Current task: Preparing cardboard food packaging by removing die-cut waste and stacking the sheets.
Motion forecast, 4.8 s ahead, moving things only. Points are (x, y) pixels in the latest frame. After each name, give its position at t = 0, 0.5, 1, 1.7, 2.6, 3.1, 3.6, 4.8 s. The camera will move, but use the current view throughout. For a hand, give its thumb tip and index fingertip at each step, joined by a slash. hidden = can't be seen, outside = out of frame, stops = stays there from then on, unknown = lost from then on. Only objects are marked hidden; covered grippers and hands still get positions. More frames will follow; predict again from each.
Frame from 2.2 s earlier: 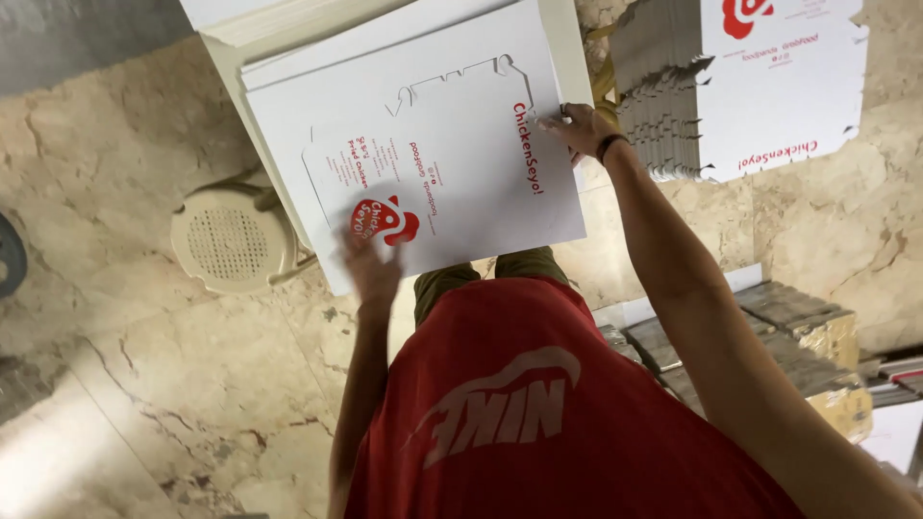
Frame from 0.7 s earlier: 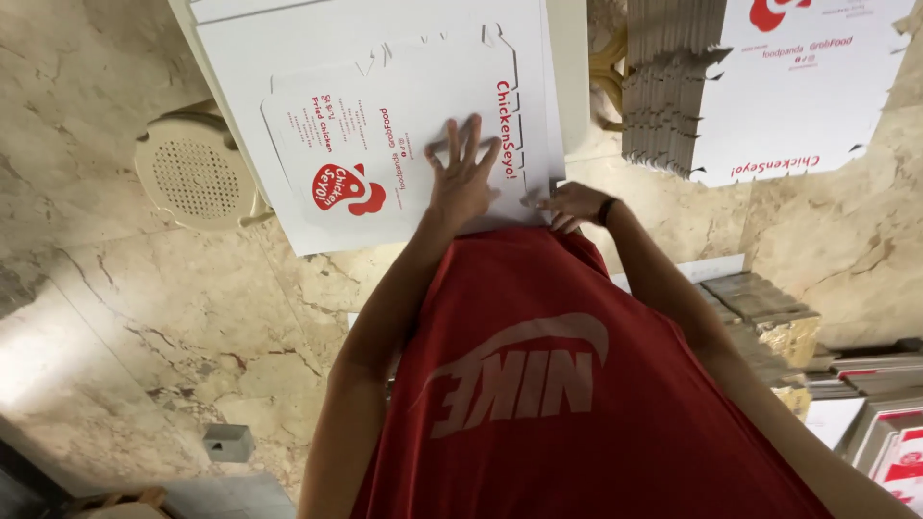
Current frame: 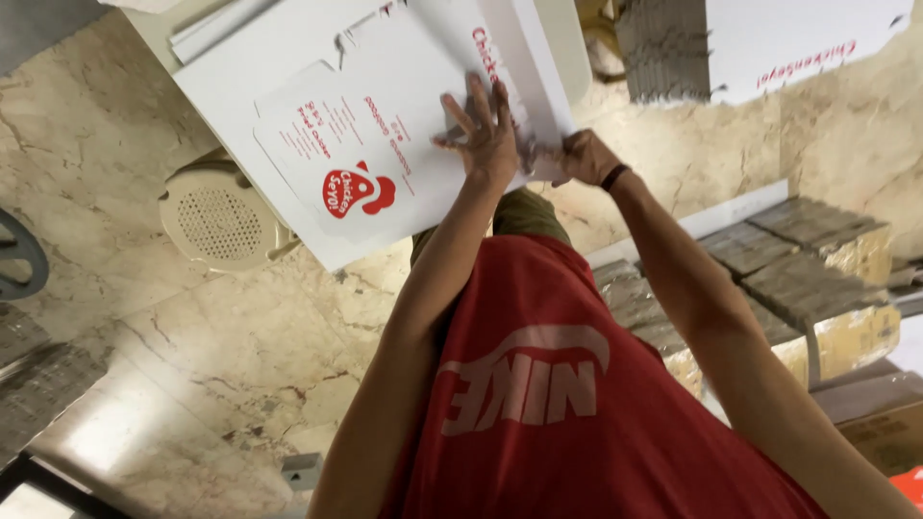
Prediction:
white cardboard waste frame: (378, 108) (389, 113) (386, 106) (384, 112) (383, 114) (382, 120) (389, 122) (388, 132)
printed ChickenSeyo box blank: (389, 123) (396, 127) (399, 121) (394, 124) (391, 122) (402, 123) (400, 129) (407, 131)
left hand: (519, 168)/(497, 90) (537, 165)/(497, 87) (512, 174)/(502, 99) (511, 172)/(505, 93) (460, 184)/(479, 124) (429, 193)/(441, 134) (434, 203)/(412, 136) (410, 192)/(424, 138)
right hand: (547, 166)/(568, 165) (538, 158)/(533, 189) (525, 168)/(521, 185) (516, 178)/(518, 184) (488, 192)/(494, 211) (485, 185)/(478, 204) (446, 205)/(449, 210) (443, 204)/(436, 228)

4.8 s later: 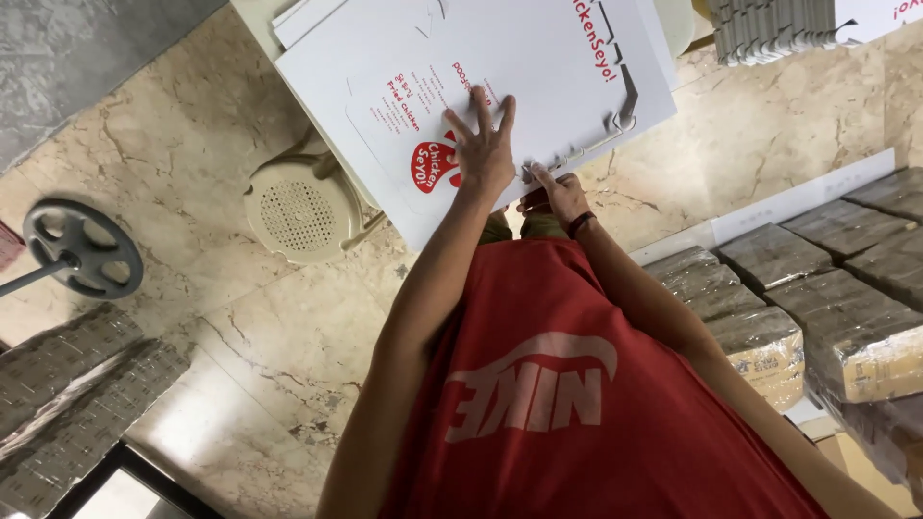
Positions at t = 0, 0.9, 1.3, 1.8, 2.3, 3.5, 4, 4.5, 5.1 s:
white cardboard waste frame: (476, 89) (469, 83) (479, 58) (483, 70) (483, 74) outside outside outside outside
left hand: (494, 155)/(508, 96) (475, 170)/(492, 113) (402, 196)/(349, 181) (414, 191)/(378, 201) (420, 206)/(377, 202) outside outside (394, 128)/(333, 110) (425, 146)/(380, 146)
right hand: (533, 162)/(523, 190) (503, 167)/(521, 212) (585, 143)/(591, 153) (612, 29)/outside (617, 33)/(634, 1) outside outside outside (590, 53)/(612, 18)

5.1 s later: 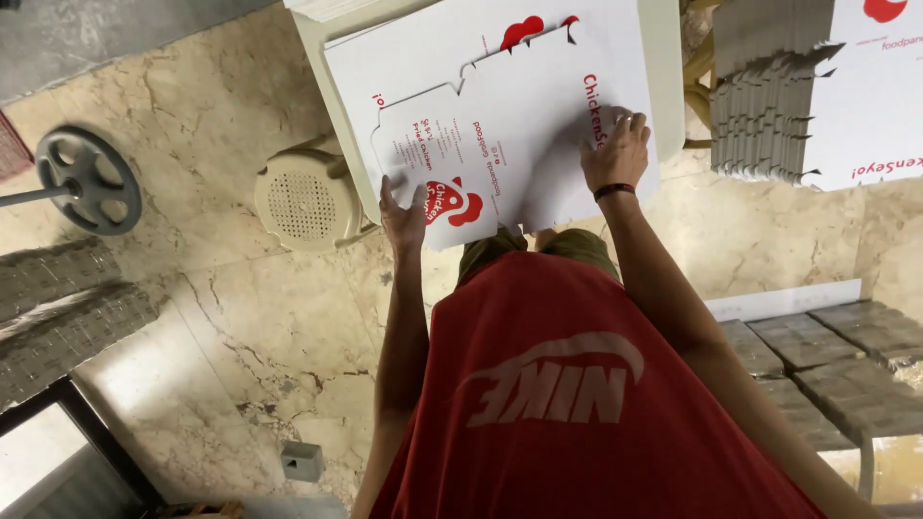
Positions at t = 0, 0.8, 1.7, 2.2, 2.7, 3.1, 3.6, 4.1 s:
printed ChickenSeyo box blank: (498, 141) (403, 149) (360, 156) (345, 162) (294, 161) (346, 144) (374, 193) (399, 196)
printed ChickenSeyo box blank: hidden (572, 155) (516, 156) (514, 167) (444, 157) (406, 207) hidden hidden
printed ChickenSeyo box blank: hidden hidden hidden hidden hidden (534, 179) (517, 144) (518, 188)
left hand: (424, 186)/(385, 174) (302, 236)/(304, 220) (324, 258)/(317, 245) (300, 274)/(284, 248) (254, 235)/(247, 211) (271, 224)/(245, 184) (293, 283)/(291, 244) (294, 273)/(323, 261)
right hand: (588, 142)/(613, 119) (573, 89)/(572, 78) (582, 178)/(616, 163) (609, 171)/(613, 160) (575, 143)/(580, 128) (463, 142)/(443, 131) (567, 147)/(624, 124) (558, 198)/(548, 185)

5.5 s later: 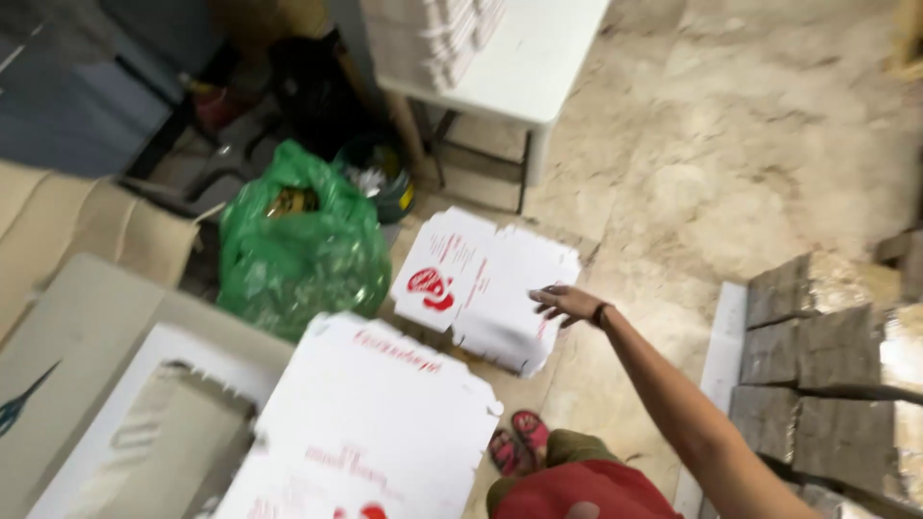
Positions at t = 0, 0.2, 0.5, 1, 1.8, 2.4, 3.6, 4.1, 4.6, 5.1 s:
printed ChickenSeyo box blank: hidden (425, 319) (575, 229) (705, 183) outside outside outside outside outside outside
printed ChickenSeyo box blank: (487, 285) (538, 239) (538, 239) (538, 239) hidden hidden hidden hidden hidden hidden
right hand: (532, 292)/(542, 294) (576, 255)/(581, 236) (672, 232)/(656, 232) (772, 179)/(760, 189) outside outside outside outside outside outside

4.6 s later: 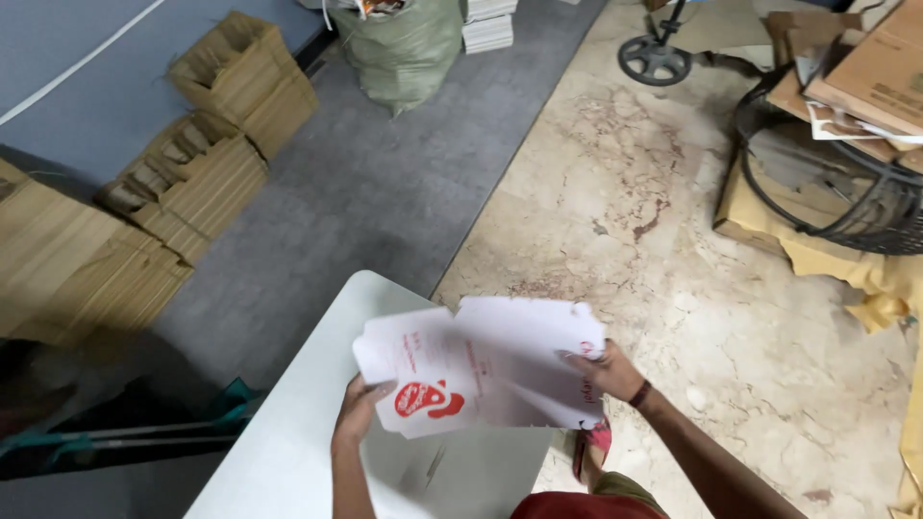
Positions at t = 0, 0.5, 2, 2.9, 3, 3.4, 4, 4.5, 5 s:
printed ChickenSeyo box blank: (483, 368) (628, 245) outside outside outside outside outside outside outside
green woven scrap sack: (401, 43) (401, 43) (401, 43) (401, 43) (401, 43) (401, 43) (401, 43) (404, 24) (402, 14)
left hand: (394, 382)/(389, 363) (519, 232)/(501, 228) outside outside outside outside outside outside/(414, 8) outside
right hand: (563, 356)/(555, 348) (702, 248)/(688, 243) outside outside outside outside outside outside outside

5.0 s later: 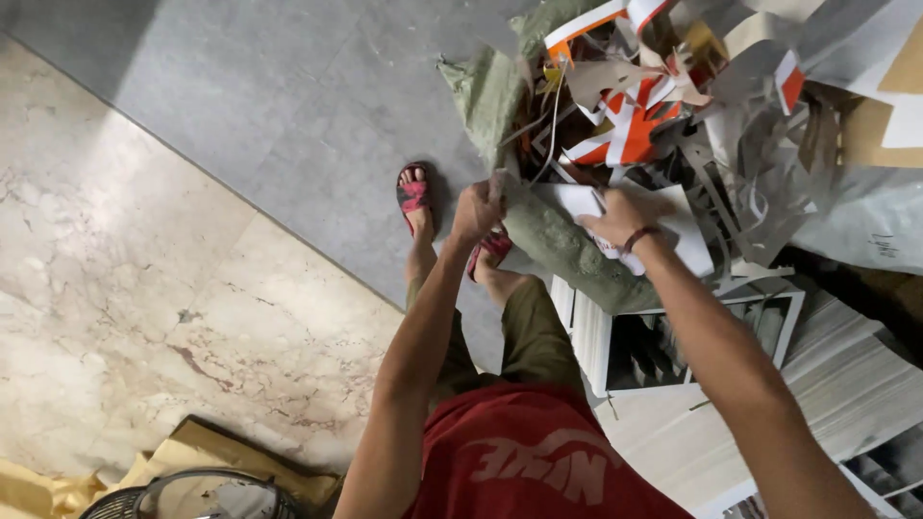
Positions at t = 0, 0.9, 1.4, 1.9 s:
printed ChickenSeyo box blank: (584, 213) (568, 227) (563, 231) (554, 229)
green woven scrap sack: (606, 144) (597, 141) (584, 148) (584, 148)
left hand: (510, 178)/(509, 214) (510, 181)/(505, 215) (499, 201)/(497, 172) (542, 262)/(532, 271)
right hand: (575, 218)/(592, 210) (572, 245)/(581, 253) (558, 225)/(582, 244) (569, 273)/(583, 265)

